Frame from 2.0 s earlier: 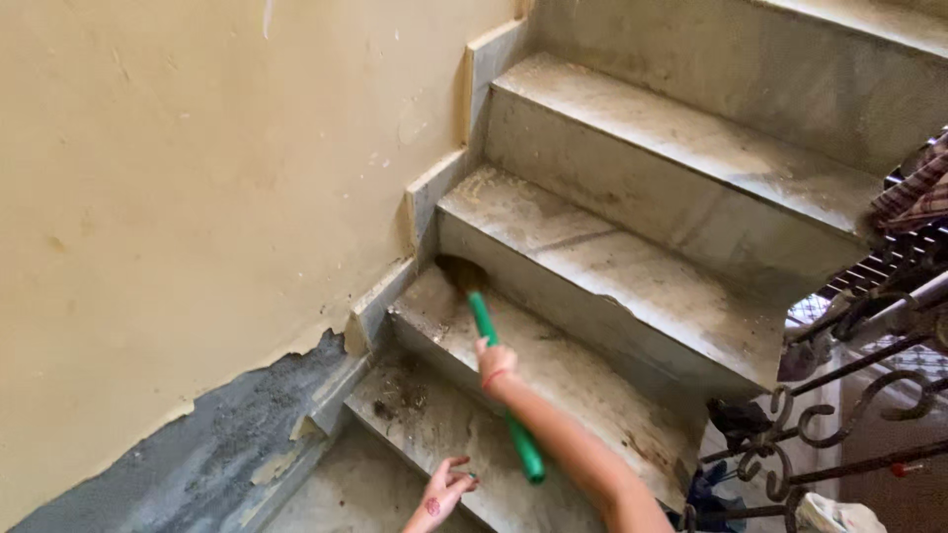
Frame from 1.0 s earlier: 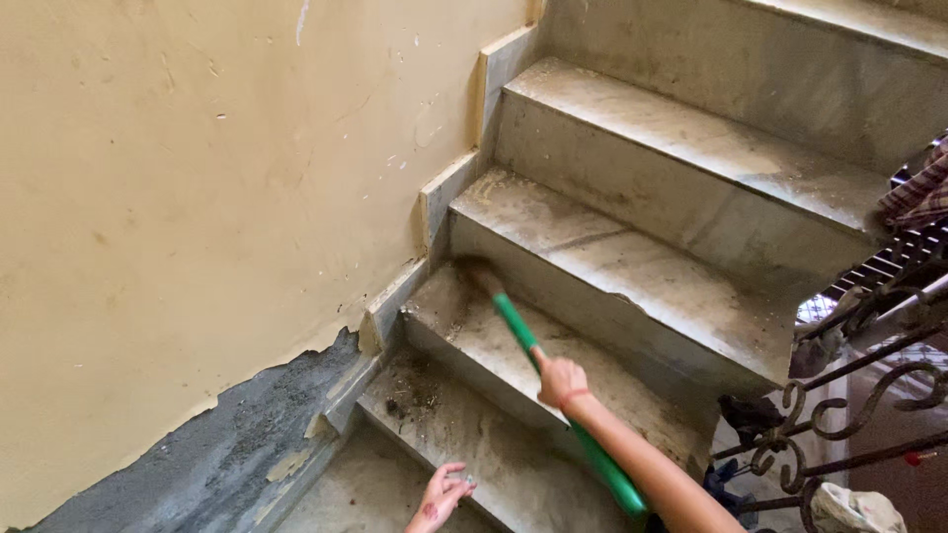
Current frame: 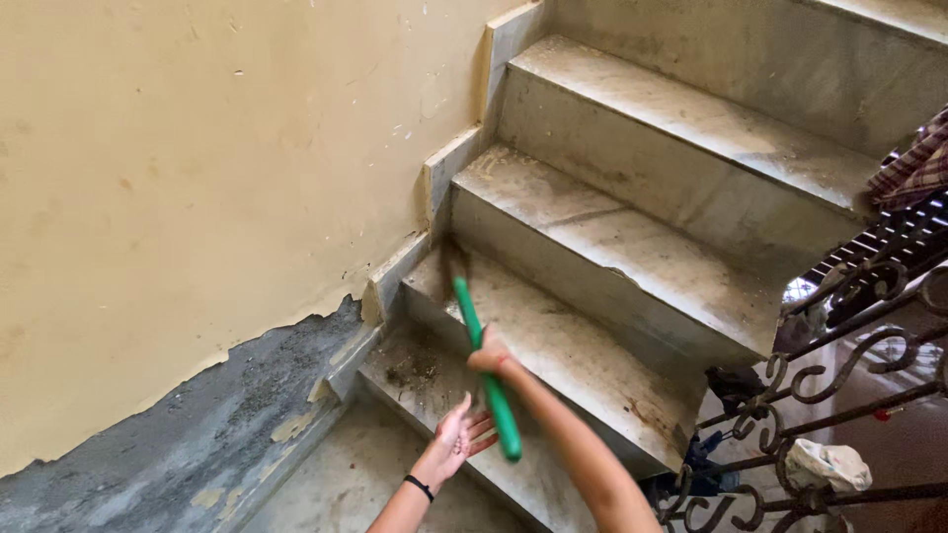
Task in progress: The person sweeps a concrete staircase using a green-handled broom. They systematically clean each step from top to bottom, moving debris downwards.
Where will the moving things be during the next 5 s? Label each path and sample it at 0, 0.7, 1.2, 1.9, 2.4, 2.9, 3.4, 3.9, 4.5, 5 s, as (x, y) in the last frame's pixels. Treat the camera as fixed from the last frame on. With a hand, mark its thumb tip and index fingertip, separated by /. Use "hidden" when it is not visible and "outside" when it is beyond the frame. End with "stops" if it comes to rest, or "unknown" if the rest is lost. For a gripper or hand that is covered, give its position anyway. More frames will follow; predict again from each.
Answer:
green-handled grass broom: (471, 318) (464, 327) (412, 308) (429, 287) (385, 373) (407, 302) (410, 341) (387, 368) (463, 297) (440, 343)
left hand: (466, 396)/(475, 406) (480, 387)/(495, 375) (411, 398)/(426, 369) (437, 388)/(446, 373) outside/(433, 527) (425, 396)/(435, 397) (447, 486)/(453, 482) outside/(446, 529) (488, 423)/(457, 355) (478, 432)/(478, 447)
right hand: (469, 358)/(489, 323) (484, 352)/(477, 327) (398, 342)/(405, 323) (414, 327)/(427, 307) (372, 454)/(383, 426) (398, 350)/(402, 328) (404, 408)/(404, 383) (389, 453)/(389, 433) (456, 318)/(462, 308) (439, 389)/(436, 377)

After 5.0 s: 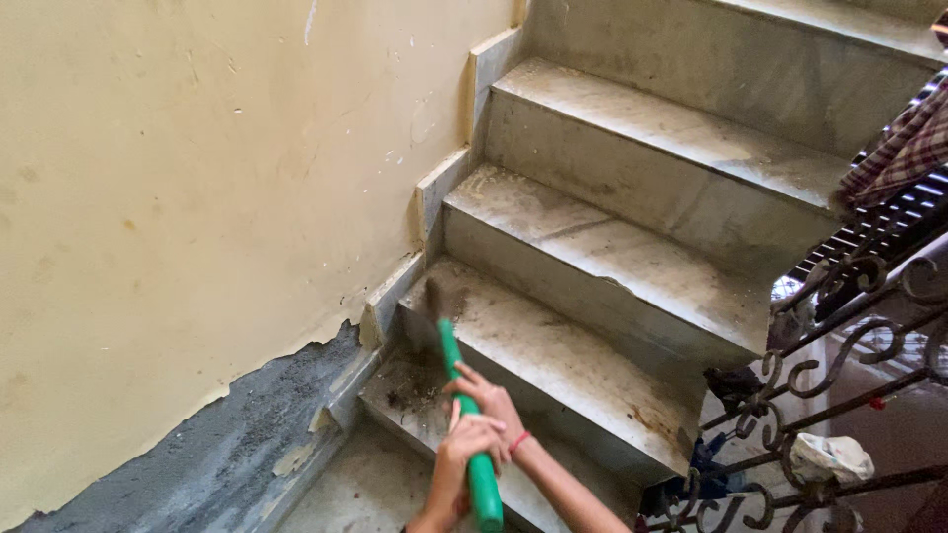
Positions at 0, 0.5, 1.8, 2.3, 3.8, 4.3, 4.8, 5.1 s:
green-handled grass broom: (452, 355) (489, 330) (496, 393) (497, 393) (467, 386) (471, 384) (471, 398) (470, 380)
left hand: (495, 443)/(496, 459) (475, 441)/(484, 399) (484, 459)/(475, 446) (479, 468)/(472, 456) (450, 444)/(446, 434) (461, 455)/(454, 443) (451, 469)/(445, 459) (458, 462)/(453, 451)
right hand: (451, 401)/(447, 389) (480, 380)/(485, 377) (535, 502)/(539, 457) (511, 456)/(521, 473) (477, 449)/(487, 463) (482, 453)/(491, 468) (486, 463)/(495, 479) (484, 448)/(492, 466)

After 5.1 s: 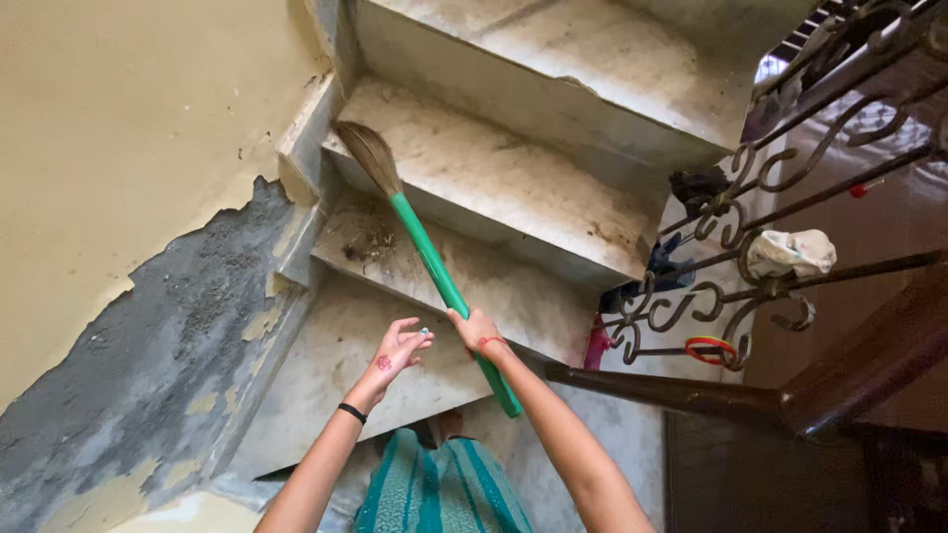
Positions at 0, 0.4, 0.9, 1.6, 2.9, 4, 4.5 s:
green-handled grass broom: (424, 246) (390, 271) (497, 310) (518, 297) (512, 312) (414, 310) (474, 352)
left hand: (421, 335)/(416, 323) (415, 320)/(414, 322) (485, 371)/(474, 325) (501, 361)/(489, 313) (478, 364)/(474, 317) (430, 362)/(402, 328) (466, 441)/(456, 390)
right hand: (450, 312)/(462, 325) (405, 379)/(419, 358) (432, 416)/(469, 393) (441, 410)/(473, 388) (418, 431)/(442, 406) (393, 471)/(416, 426) (408, 475)/(445, 452)

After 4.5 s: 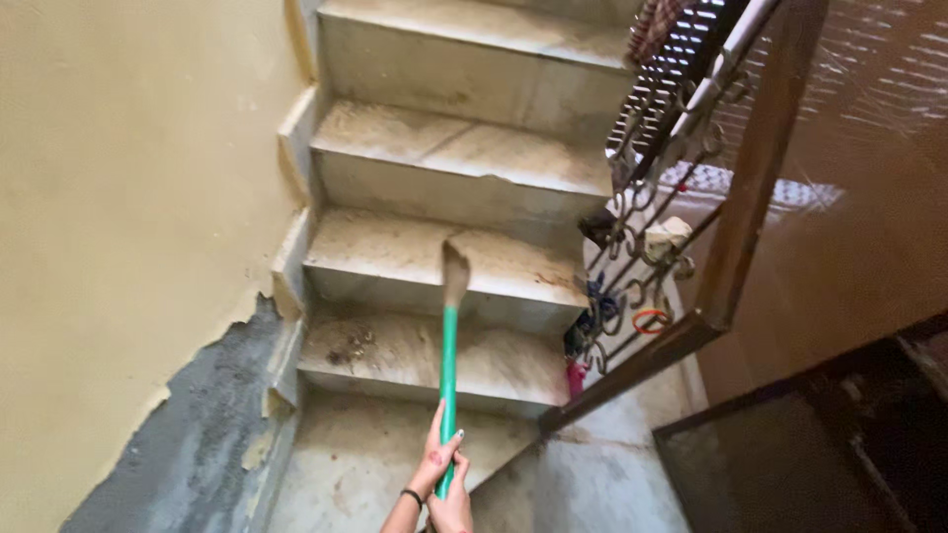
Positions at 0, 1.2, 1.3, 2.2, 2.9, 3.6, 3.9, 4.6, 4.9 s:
green-handled grass broom: (449, 352) (450, 288) (467, 291) (429, 267) (435, 276) (426, 270) (423, 272) (428, 256) (429, 266)
left hand: (464, 430)/(443, 391) (477, 375)/(450, 364) (496, 380)/(466, 369) (477, 372)/(444, 372) (494, 365)/(461, 357) (478, 389)/(449, 373) (475, 390)/(448, 375) (497, 361)/(475, 351) (495, 361)/(474, 358)
right hand: (421, 482)/(449, 451) (508, 400)/(511, 353) (523, 391)/(519, 346) (487, 337)/(480, 306) (492, 347)/(484, 316) (478, 348)/(472, 315) (469, 350)/(463, 318) (486, 324)/(484, 295) (482, 331)/(474, 299)

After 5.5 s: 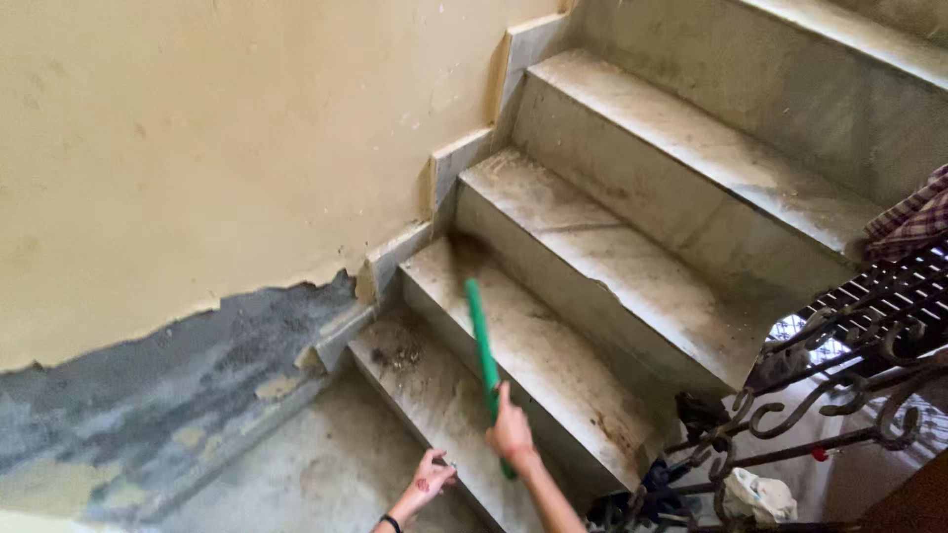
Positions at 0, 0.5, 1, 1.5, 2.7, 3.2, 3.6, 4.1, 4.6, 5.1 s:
green-handled grass broom: (480, 326) (489, 340) (444, 376) (445, 386) (480, 402) (456, 383) (438, 374) (420, 359) (405, 332) (418, 325)
left hand: (459, 464)/(450, 448) (463, 465)/(456, 445) (447, 480)/(439, 470) (445, 486)/(444, 486) (477, 511)/(469, 468) (449, 494)/(438, 447) (428, 483)/(421, 437) (418, 444)/(407, 406) (404, 399)/(392, 375) (417, 381)/(412, 362)
right hand: (494, 428)/(503, 385) (510, 444)/(520, 400) (487, 515)/(493, 455) (459, 520)/(477, 467) (451, 523)/(481, 500) (427, 504)/(456, 480) (406, 494)/(430, 470) (404, 460)/(418, 443) (392, 419)/(409, 403) (408, 393)/(425, 376)

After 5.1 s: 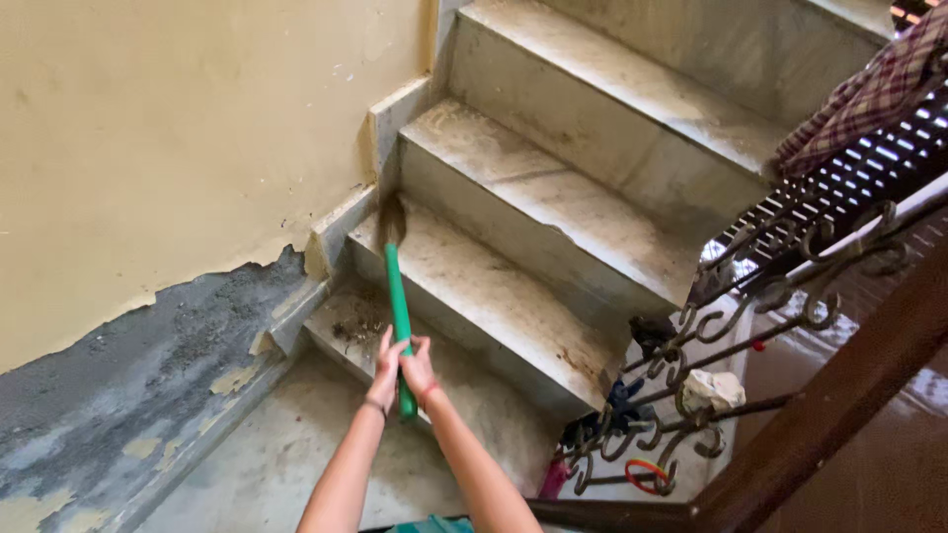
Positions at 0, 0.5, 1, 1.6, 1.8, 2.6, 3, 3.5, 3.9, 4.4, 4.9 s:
green-handled grass broom: (396, 286) (418, 315) (375, 353) (419, 347) (408, 345) (496, 459) (483, 475) (432, 468) (400, 424) (411, 485) (384, 413)
left hand: (405, 340)/(395, 322) (449, 384)/(425, 358) (426, 433)/(419, 423) (433, 441)/(429, 430) (423, 448)/(426, 438) (418, 497)/(426, 495) outside (448, 522)/outside (363, 498)/(375, 439) outside/(364, 509) (318, 504)/(339, 448)
right hand: (398, 353)/(412, 334) (442, 409)/(448, 393) (417, 459)/(421, 431) (472, 453)/(473, 412) (447, 435)/(452, 397) outside outside outside outside (365, 500)/(362, 508) (348, 458)/(354, 466)

